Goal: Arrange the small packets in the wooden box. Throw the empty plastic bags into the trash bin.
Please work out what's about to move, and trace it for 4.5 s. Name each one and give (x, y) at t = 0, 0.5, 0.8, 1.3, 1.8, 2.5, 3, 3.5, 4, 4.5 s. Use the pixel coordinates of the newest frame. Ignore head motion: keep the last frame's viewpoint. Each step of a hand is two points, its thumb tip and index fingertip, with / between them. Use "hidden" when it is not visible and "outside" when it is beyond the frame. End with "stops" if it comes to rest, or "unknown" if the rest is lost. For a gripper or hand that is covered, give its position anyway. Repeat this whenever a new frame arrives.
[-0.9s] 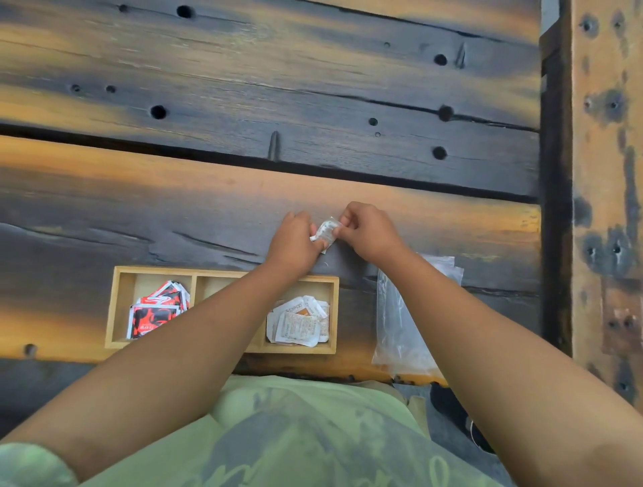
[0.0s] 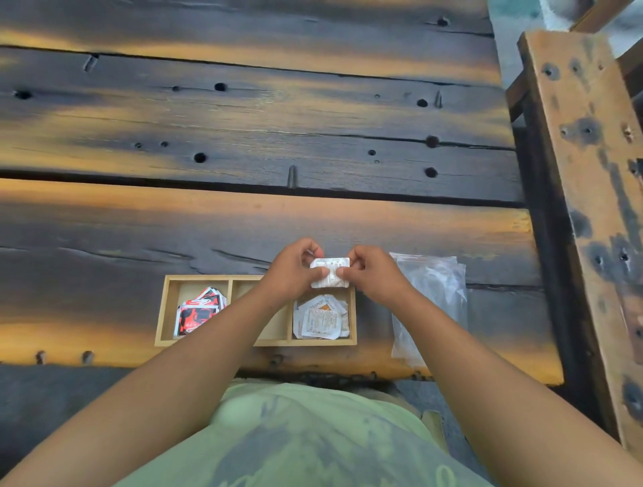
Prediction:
small white packet: (331, 272) (324, 310) (323, 320) (323, 325) (327, 324) hidden hidden hidden hidden hidden
clear plastic zip bags: (432, 304) (432, 304) (432, 304) (432, 304) (432, 304) (432, 304) (425, 311) (427, 284) (331, 228) (236, 146)
left hand: (325, 269)/(322, 260) (318, 304)/(317, 300) (316, 313)/(314, 307) (319, 316)/(318, 308) (318, 297)/(317, 295) (407, 308)/(394, 308) (402, 305)/(393, 304) (398, 266)/(393, 271) (283, 222)/(275, 230) (158, 151)/(163, 126)
right hand: (338, 270)/(348, 272) (331, 308)/(341, 306) (330, 313)/(338, 300) (330, 318)/(335, 304) (342, 312)/(343, 305) (464, 304)/(475, 306) (442, 309)/(459, 315) (447, 283)/(442, 281) (369, 221)/(366, 228) (315, 156)/(285, 143)

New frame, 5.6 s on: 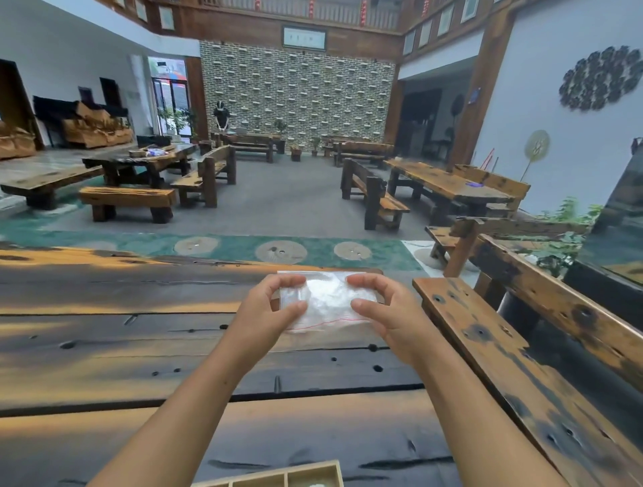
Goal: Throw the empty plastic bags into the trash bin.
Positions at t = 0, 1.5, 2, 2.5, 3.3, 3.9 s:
clear plastic zip bags: (328, 299) (370, 317) (587, 397) outside outside outside
left hand: (305, 301)/(306, 279) (342, 314)/(343, 307) (534, 376)/(547, 379) outside outside outside
right hand: (350, 303)/(348, 283) (406, 333)/(404, 334) (631, 421)/(633, 425) outside outside outside

